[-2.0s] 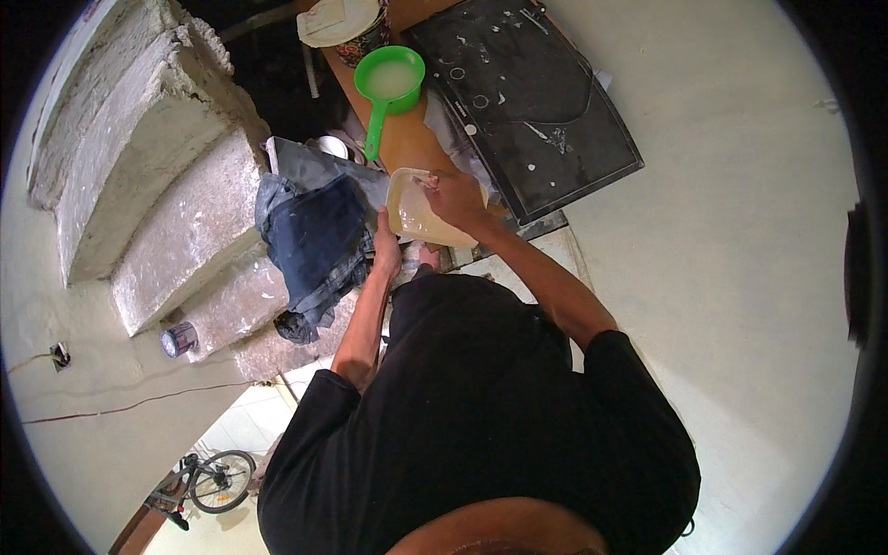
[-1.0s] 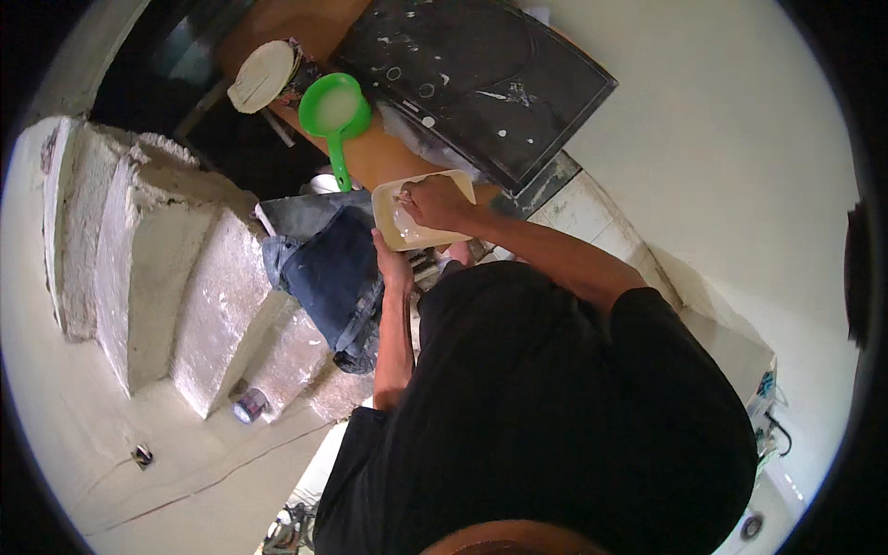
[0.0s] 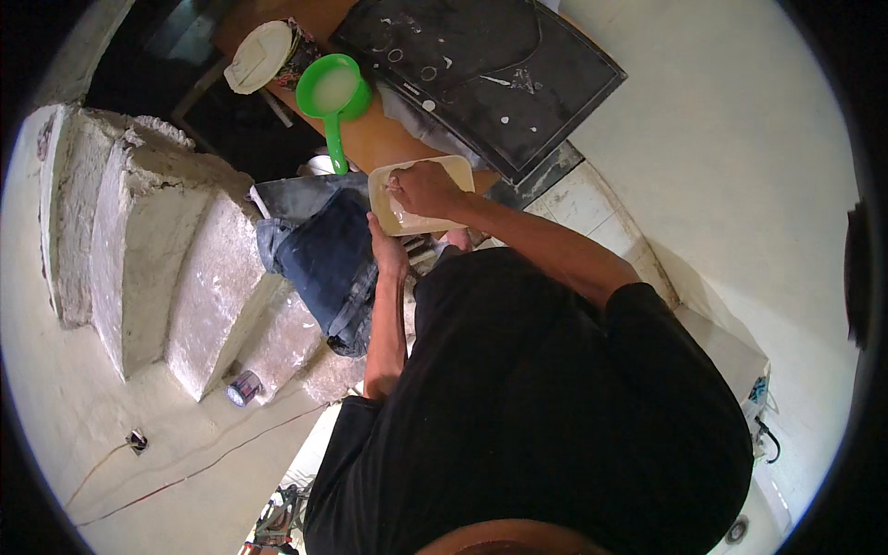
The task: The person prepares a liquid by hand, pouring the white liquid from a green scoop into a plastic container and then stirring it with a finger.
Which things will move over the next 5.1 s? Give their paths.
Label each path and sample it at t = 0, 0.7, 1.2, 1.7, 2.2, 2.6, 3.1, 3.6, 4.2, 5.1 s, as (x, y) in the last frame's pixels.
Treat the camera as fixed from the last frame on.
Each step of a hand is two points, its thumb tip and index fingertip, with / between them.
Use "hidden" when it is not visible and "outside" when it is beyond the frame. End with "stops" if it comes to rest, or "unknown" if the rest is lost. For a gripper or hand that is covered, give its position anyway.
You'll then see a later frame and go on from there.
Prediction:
small stirring brush: (393, 185) (412, 207) (422, 178) (420, 194) (411, 178) (436, 204) (406, 186) (444, 204) (419, 181) (400, 185)
left hand: (369, 215)/(388, 200) (368, 215)/(388, 201) (373, 213)/(395, 203) (374, 213)/(393, 207) (379, 212)/(398, 202) (381, 209)/(401, 201) (380, 208)/(403, 198) (383, 205)/(405, 192) (376, 210)/(401, 199) (372, 216)/(391, 204)
right hand: (393, 188)/(403, 184) (410, 208)/(421, 207) (417, 180)/(428, 178) (420, 198)/(431, 194) (414, 180)/(417, 174) (441, 204)/(447, 198) (411, 183)/(419, 180) (451, 203)/(452, 194) (423, 181)/(432, 176) (401, 189)/(411, 185)

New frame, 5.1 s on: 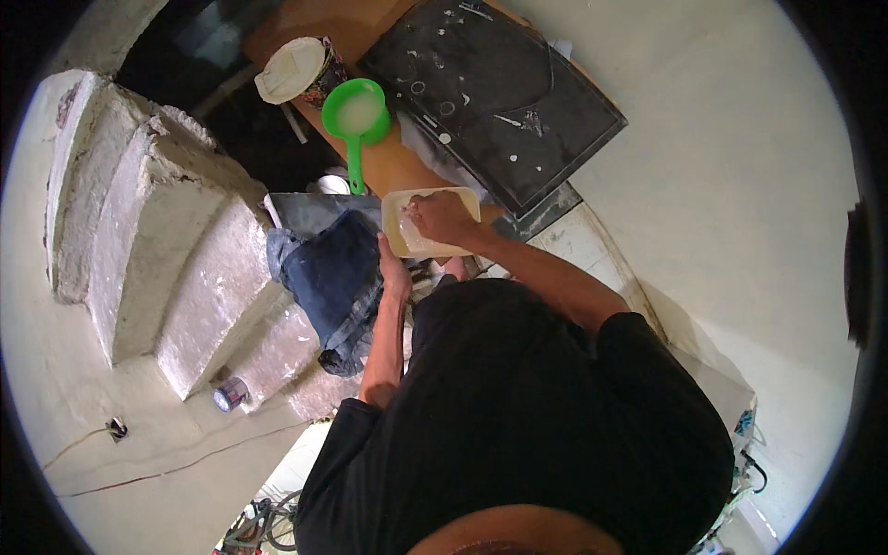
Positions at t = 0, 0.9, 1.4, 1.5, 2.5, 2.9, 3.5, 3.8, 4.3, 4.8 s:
small stirring brush: (411, 210) (407, 218) (449, 228) (445, 235) (450, 233) (407, 230) (451, 231) (416, 238) (426, 203) (437, 239)
right hand: (411, 212)/(421, 210) (405, 219)/(416, 218) (450, 228)/(460, 226) (446, 235)/(454, 231) (451, 234)/(459, 230) (406, 230)/(415, 227) (456, 229)/(464, 225) (420, 237)/(428, 233) (425, 205)/(435, 205) (439, 236)/(443, 230)

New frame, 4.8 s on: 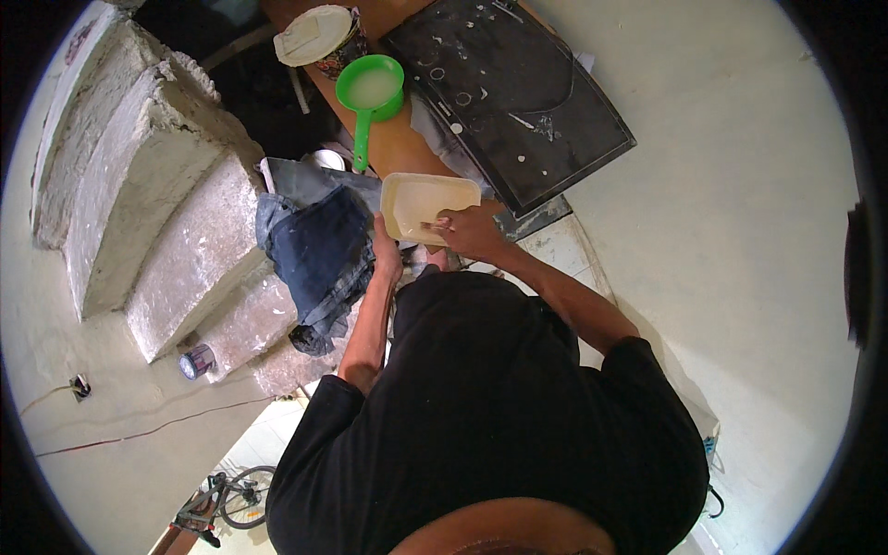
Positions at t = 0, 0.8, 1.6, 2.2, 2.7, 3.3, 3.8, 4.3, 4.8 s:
small stirring brush: (434, 226) (443, 207) (418, 186) (426, 224) (415, 189) (426, 223) (414, 189) (442, 219) (400, 203)
right hand: (438, 224)/(442, 219) (446, 206)/(453, 205) (420, 194)/(426, 192) (427, 223)/(435, 221) (414, 193)/(420, 189) (428, 225)/(436, 221) (413, 192)/(421, 189) (442, 220)/(453, 217) (399, 202)/(410, 200)

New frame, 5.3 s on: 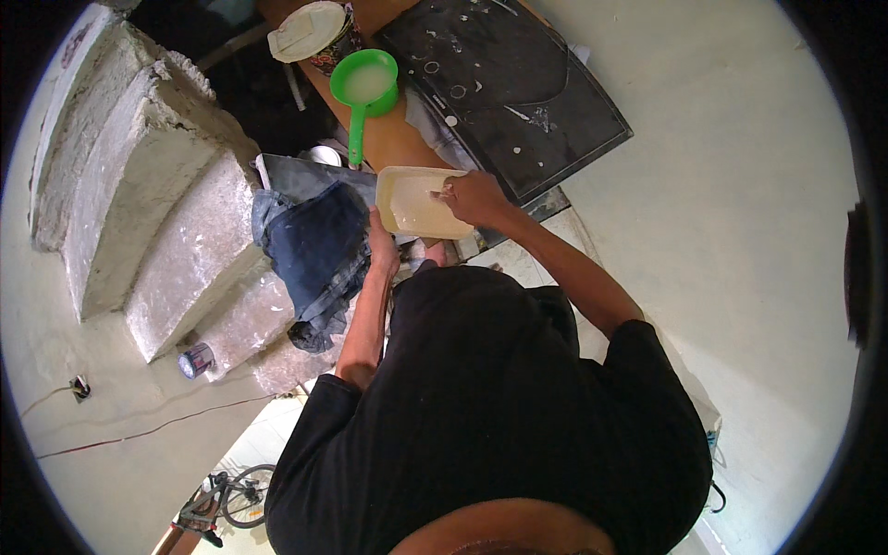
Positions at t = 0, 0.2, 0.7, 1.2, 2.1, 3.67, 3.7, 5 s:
small stirring brush: (440, 193) (445, 209) (398, 207) (432, 185) (420, 178) (438, 214) (436, 214) (409, 204)
right hand: (439, 196)/(450, 193) (445, 211)/(455, 206) (400, 205)/(409, 204) (435, 185)/(443, 183) (421, 178)/(428, 177) (444, 215)/(452, 211) (440, 214)/(448, 211) (411, 200)/(421, 203)

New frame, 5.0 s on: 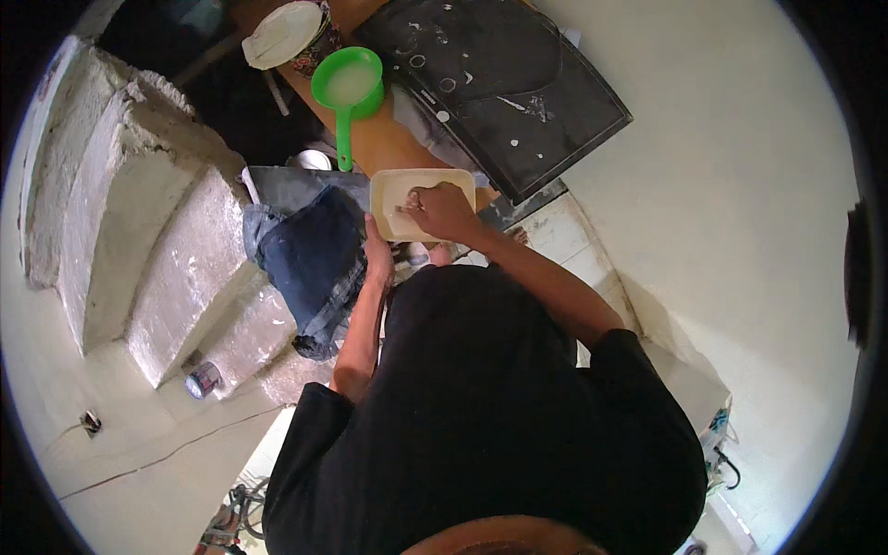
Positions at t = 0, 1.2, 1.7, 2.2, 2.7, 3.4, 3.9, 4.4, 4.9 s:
small stirring brush: (407, 207) (409, 208) (420, 178) (427, 220) (425, 187) (433, 202) (440, 213) (422, 186) (428, 219)
left hand: (367, 217)/(389, 217) (367, 215)/(388, 214) (369, 213)/(389, 215) (374, 217)/(395, 213) (378, 205)/(397, 194) (368, 197)/(384, 186) (385, 207)/(396, 196) (379, 214)/(386, 206) (372, 214)/(391, 210)
right hand: (409, 203)/(419, 205) (409, 207)/(423, 205) (421, 184)/(430, 181) (427, 218)/(441, 220) (426, 193)/(433, 186) (424, 200)/(437, 190) (444, 214)/(459, 206) (422, 191)/(428, 183) (431, 220)/(437, 211)

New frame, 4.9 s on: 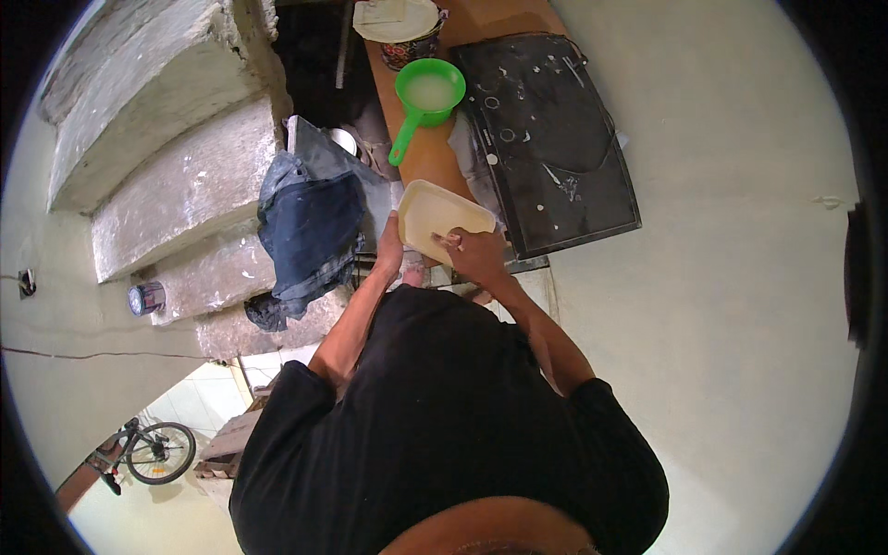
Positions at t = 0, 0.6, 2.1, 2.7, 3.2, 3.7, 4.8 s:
small stirring brush: (444, 239) (440, 201) (451, 244) (437, 200) (450, 245) (429, 203) (433, 199)
right hand: (447, 240)/(454, 235) (442, 203)/(447, 202) (452, 246)/(458, 243) (439, 202)/(446, 202) (455, 245)/(459, 240) (430, 205)/(435, 205) (435, 202)/(441, 202)

